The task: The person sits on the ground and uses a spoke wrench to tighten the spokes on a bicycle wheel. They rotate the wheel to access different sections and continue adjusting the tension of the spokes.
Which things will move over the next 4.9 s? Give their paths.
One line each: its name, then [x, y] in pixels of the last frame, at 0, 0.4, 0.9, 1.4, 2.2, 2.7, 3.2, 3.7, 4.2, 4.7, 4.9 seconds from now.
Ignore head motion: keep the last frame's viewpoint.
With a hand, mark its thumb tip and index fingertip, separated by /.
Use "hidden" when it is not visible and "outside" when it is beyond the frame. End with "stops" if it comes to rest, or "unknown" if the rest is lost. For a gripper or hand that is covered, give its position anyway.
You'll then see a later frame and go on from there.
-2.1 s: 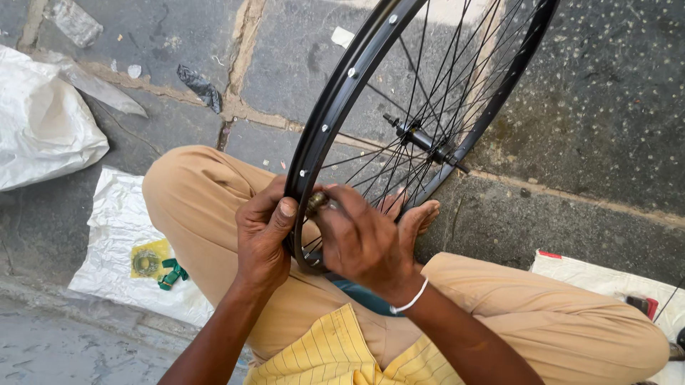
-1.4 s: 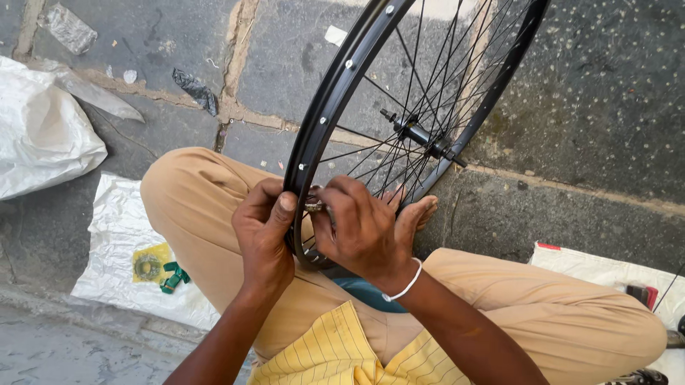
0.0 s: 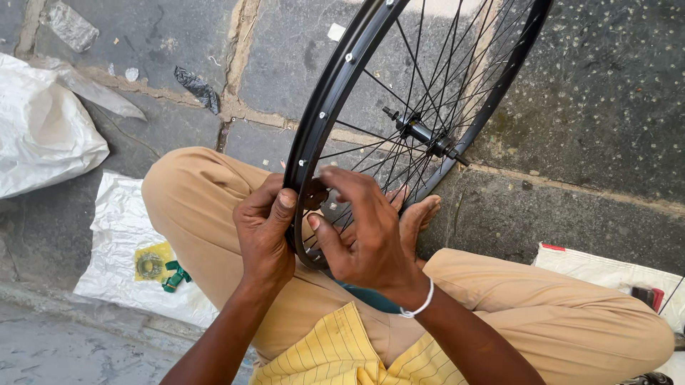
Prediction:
black spoked bicycle wheel: [421, 132] [422, 138] [425, 130] [422, 131] [437, 131] [433, 127] [429, 130] [433, 135] [420, 148] [427, 139] [424, 140]
round metal spoke wrench: [315, 195] [318, 198] [317, 192] [316, 194] [344, 174] [309, 189] [306, 190] [311, 190] [378, 191] [314, 214] [311, 213]
left hand: [289, 198]/[304, 191] [297, 199]/[312, 189] [291, 191]/[303, 187] [295, 190]/[307, 182] [295, 184]/[296, 208] [278, 185]/[287, 186] [270, 185]/[282, 189] [279, 188]/[285, 182] [287, 169]/[294, 204] [287, 208]/[297, 209] [278, 211]/[290, 207]
right hand: [315, 218]/[327, 173] [319, 211]/[330, 205] [322, 216]/[320, 177] [315, 205]/[329, 198] [337, 189]/[349, 160] [314, 199]/[314, 164] [320, 201]/[321, 182] [311, 203]/[306, 157] [363, 206]/[385, 186] [320, 227]/[323, 205] [317, 244]/[310, 198]

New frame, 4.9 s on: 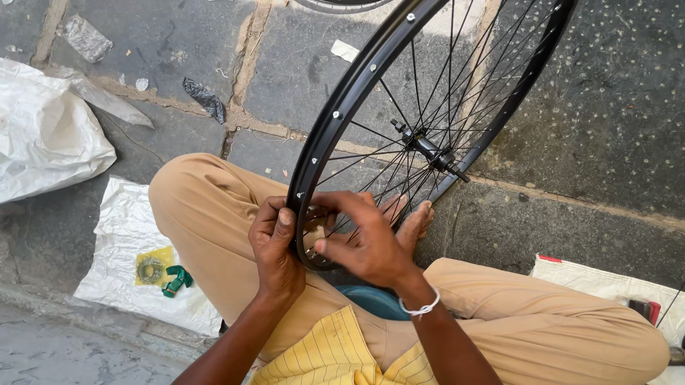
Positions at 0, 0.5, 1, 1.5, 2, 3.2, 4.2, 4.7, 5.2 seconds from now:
left hand: [284, 214]/[295, 211] [291, 213]/[299, 208] [284, 211]/[297, 207] [288, 211]/[299, 211] [290, 212]/[303, 208] [289, 212]/[302, 212] [297, 210]/[315, 197] stops
right hand: [321, 247]/[315, 202] [332, 213]/[326, 183] [319, 234]/[312, 201] [326, 236]/[320, 192] [325, 237]/[331, 219] [319, 239]/[315, 197] [324, 228]/[332, 202] [329, 220]/[337, 193] [326, 231]/[334, 201]

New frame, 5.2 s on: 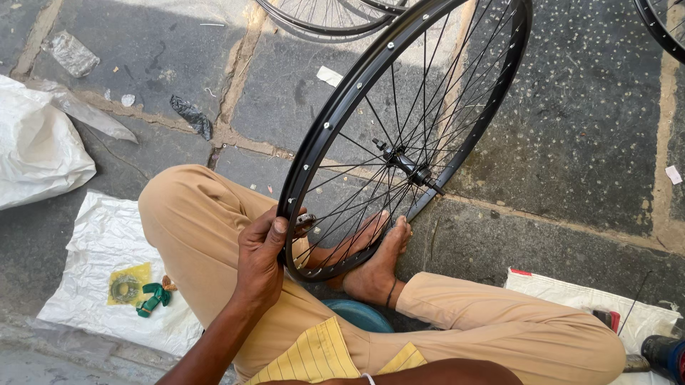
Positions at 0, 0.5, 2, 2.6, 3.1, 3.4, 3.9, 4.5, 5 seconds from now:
black spoked bicycle wheel: [406, 164] [400, 163] [435, 157] [428, 156] [423, 160] [422, 156] [430, 154] [404, 182] [395, 167]
round metal spoke wrench: [305, 220] [302, 221] [315, 220] [313, 215] [319, 221] [312, 217] stops
white keypad mobile phone: hidden hidden outside outside [681, 354] outside [612, 335] outside hidden
left hand: [280, 222]/[297, 208] [280, 222]/[297, 212] [294, 225]/[306, 222] [291, 218]/[305, 215] [300, 220]/[310, 212] [292, 221]/[303, 211] [289, 225]/[301, 220] [318, 224]/[330, 223] [291, 223]/[303, 226]
right hand: [308, 241]/[316, 213] [327, 285]/[330, 253] [680, 366]/outside [660, 357]/[682, 352] [647, 347]/[665, 342] [673, 350]/outside [598, 358]/[599, 323] outside/[422, 381] outside

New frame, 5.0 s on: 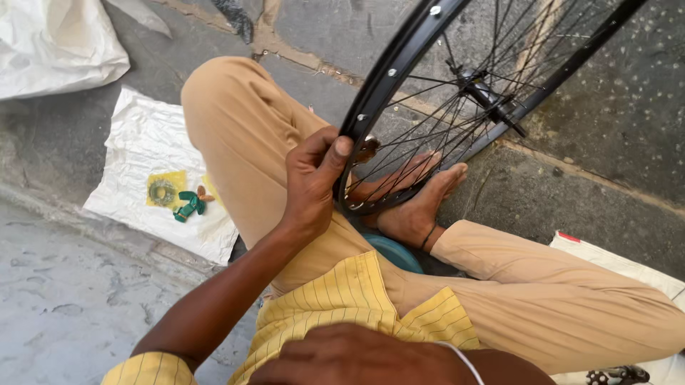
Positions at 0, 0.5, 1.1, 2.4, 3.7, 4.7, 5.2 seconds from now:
black spoked bicycle wheel: [481, 94] [495, 94] [493, 93] [480, 94] [480, 92] [484, 90] [486, 88]
round metal spoke wrench: [367, 147] [361, 169] [382, 135] [342, 126] [349, 115] [358, 112] [357, 108]
left hand: [345, 146]/[356, 155] [338, 152]/[339, 145] [331, 122]/[333, 137] [311, 122]/[320, 129] [316, 98]/[322, 100] [327, 108]/[339, 110] [331, 101]/[335, 107]
right hand: outside [367, 167]/[366, 144] [386, 153]/[388, 135] [348, 150]/[337, 108] [349, 116]/[360, 96] [350, 137]/[374, 138] [347, 128]/[372, 116]

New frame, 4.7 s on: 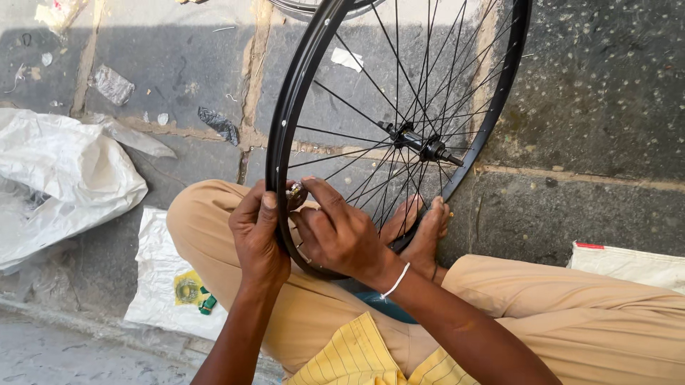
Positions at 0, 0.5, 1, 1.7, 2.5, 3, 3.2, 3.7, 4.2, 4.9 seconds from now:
round metal spoke wrench: [295, 194] [299, 188] [289, 189] [297, 195] [307, 193] [305, 195] [300, 202] [352, 182] [308, 212] [309, 218]
left hand: [269, 196]/[288, 191] [272, 189]/[285, 188] [265, 192]/[277, 195] [268, 193]/[275, 185] [271, 194]/[280, 192] [276, 200]/[282, 188] [270, 201]/[276, 188] [286, 200]/[294, 221] [279, 208]/[289, 200] [278, 212]/[288, 204]
right hand: [297, 214]/[312, 213] [297, 205]/[310, 193] [308, 219]/[293, 173] [301, 196]/[302, 177] [304, 220]/[299, 183] [309, 201]/[307, 175] [307, 232]/[295, 195] [344, 198]/[352, 168] [317, 226]/[310, 206] [315, 217]/[314, 201]

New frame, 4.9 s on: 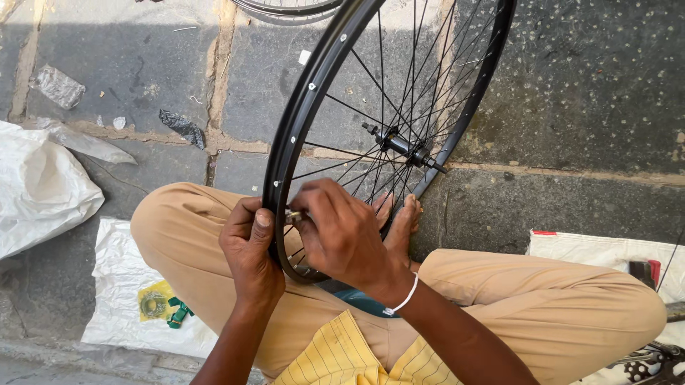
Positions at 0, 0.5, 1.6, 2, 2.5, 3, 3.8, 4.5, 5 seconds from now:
left hand: [262, 212]/[270, 204] [274, 211]/[288, 202] [277, 210]/[288, 204] [276, 208]/[287, 209] [278, 203]/[292, 200] [274, 205]/[286, 200] [272, 211]/[288, 204] [277, 214]/[293, 203] [282, 210]/[300, 202]
right hand: [300, 216]/[300, 199] [299, 229]/[305, 217] [306, 216]/[311, 204] [307, 228]/[304, 193] [302, 216]/[313, 210] [309, 207]/[314, 194] [299, 233]/[306, 192] [303, 212]/[313, 200] [302, 228]/[313, 214]

